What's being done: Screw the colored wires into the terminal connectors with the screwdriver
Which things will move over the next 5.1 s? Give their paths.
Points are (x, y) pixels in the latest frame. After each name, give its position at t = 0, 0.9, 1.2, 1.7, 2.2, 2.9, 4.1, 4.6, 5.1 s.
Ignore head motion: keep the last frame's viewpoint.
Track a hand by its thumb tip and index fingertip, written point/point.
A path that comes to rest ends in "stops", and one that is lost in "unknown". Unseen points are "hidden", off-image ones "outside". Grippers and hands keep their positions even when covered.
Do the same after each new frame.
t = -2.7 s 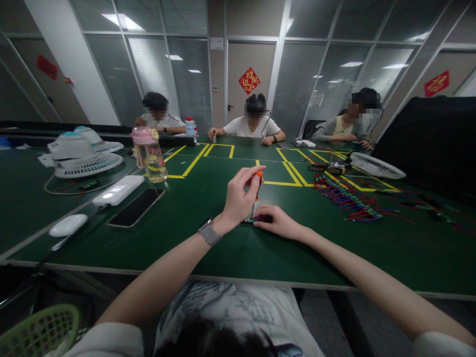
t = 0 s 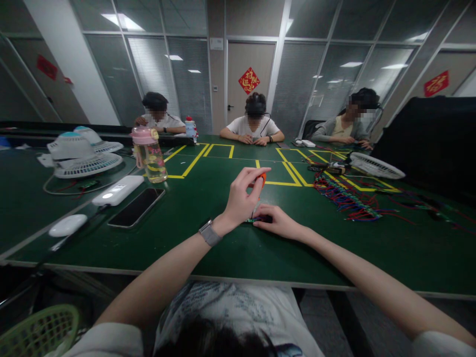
left hand: (262, 179)/(273, 170) (262, 180)/(273, 171) (260, 178)/(271, 171) (259, 177)/(267, 172) (260, 176)/(266, 171) (253, 175)/(262, 166) (261, 176)/(261, 170) stops

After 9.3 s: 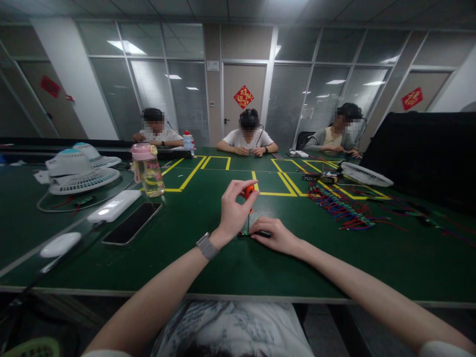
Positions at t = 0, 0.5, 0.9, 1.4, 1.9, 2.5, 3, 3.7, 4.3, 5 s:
orange-handled screwdriver: (249, 206) (249, 206) (248, 204) (248, 205) (240, 198) (227, 220) (228, 225) (223, 206) stops
small green terminal connector board with wires: (248, 233) (247, 232) (247, 233) (247, 234) (247, 233) (249, 233) (248, 233) (250, 234) (272, 241) (380, 247)
left hand: (256, 192)/(258, 183) (257, 192)/(257, 183) (250, 187)/(255, 177) (248, 185)/(253, 177) (239, 180)/(240, 172) (246, 235)/(248, 224) (243, 238)/(243, 234) (247, 210)/(242, 207) (237, 199)/(238, 202) (237, 201)/(238, 204)
right hand: (253, 237)/(250, 237) (254, 236)/(250, 238) (253, 236)/(249, 237) (253, 236)/(248, 237) (253, 236)/(248, 237) (250, 236)/(250, 239) (252, 235)/(252, 240) (252, 229)/(252, 232) (278, 243)/(279, 247) (389, 256)/(389, 252)

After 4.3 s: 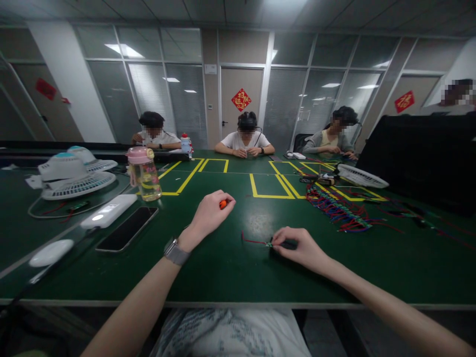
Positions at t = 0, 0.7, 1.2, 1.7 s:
small green terminal connector board with wires: (269, 245) (376, 249) stops
right hand: (275, 247)/(276, 250) (385, 258)/(385, 253) (385, 254)/(388, 254) (382, 254)/(384, 254)

